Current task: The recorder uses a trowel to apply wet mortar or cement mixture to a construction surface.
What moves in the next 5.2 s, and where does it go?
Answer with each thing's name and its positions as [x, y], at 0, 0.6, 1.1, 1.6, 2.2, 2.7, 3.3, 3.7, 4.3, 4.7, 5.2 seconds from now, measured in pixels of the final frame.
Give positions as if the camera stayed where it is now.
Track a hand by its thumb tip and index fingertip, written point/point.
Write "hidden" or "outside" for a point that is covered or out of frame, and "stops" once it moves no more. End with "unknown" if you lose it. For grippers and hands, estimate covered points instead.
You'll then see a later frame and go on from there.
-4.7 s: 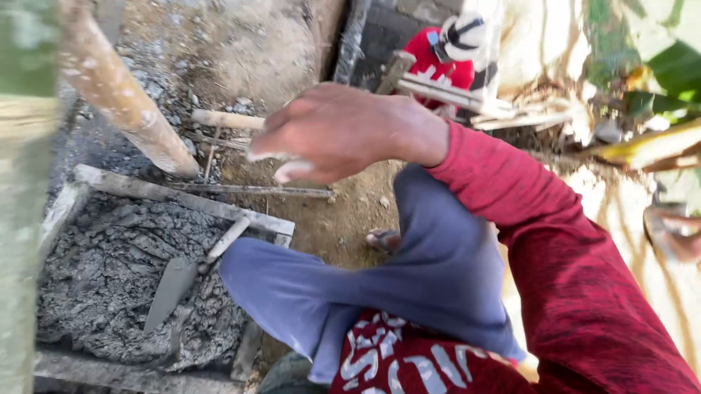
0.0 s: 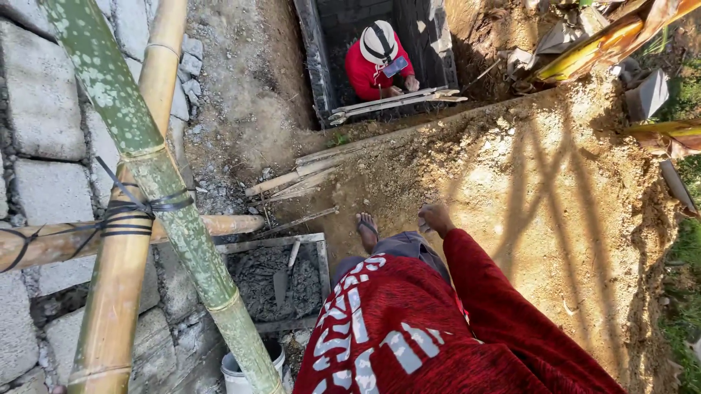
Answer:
right hand: [420, 211]/[418, 214] [423, 213]/[420, 217] [413, 218]/[411, 220] [413, 214]/[411, 216] [409, 210]/[408, 213] stops

